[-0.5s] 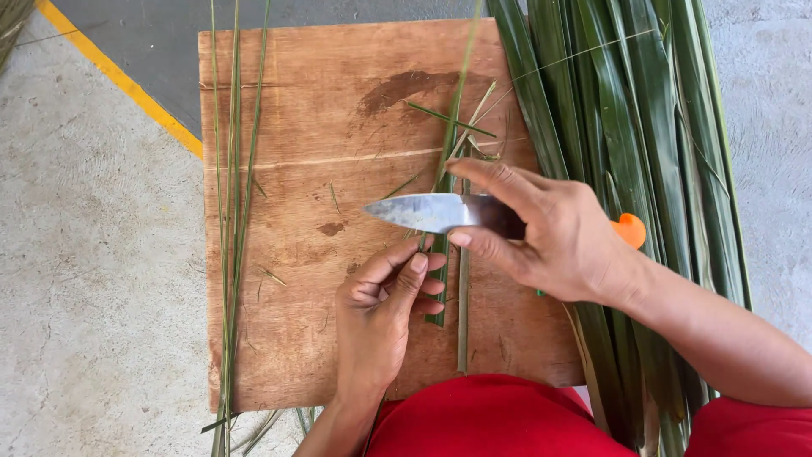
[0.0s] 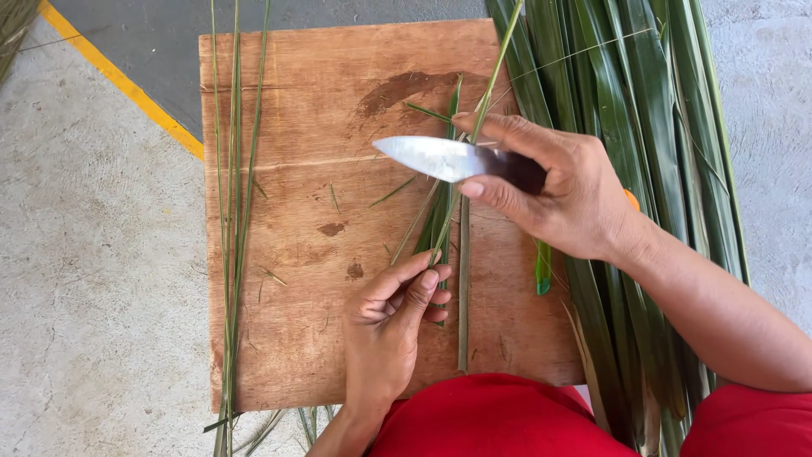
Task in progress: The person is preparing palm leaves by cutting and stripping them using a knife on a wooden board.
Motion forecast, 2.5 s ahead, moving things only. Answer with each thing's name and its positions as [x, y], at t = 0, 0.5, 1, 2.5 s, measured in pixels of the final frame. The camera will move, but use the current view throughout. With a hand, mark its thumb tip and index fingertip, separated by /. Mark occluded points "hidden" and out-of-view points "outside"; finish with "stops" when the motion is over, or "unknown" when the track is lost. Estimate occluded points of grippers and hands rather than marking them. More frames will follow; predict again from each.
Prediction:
knife with dark handle: [459, 160] [483, 121] [436, 232] [445, 240]
thin green palm leaf rib: [478, 127] [463, 128] [458, 126] [472, 136]
left hand: [430, 280]/[434, 254] [418, 275]/[429, 255] [427, 254]/[442, 246] [429, 264]/[451, 258]
right hand: [465, 197]/[468, 118] [492, 153]/[495, 76] [446, 259]/[433, 181] [457, 266]/[447, 163]

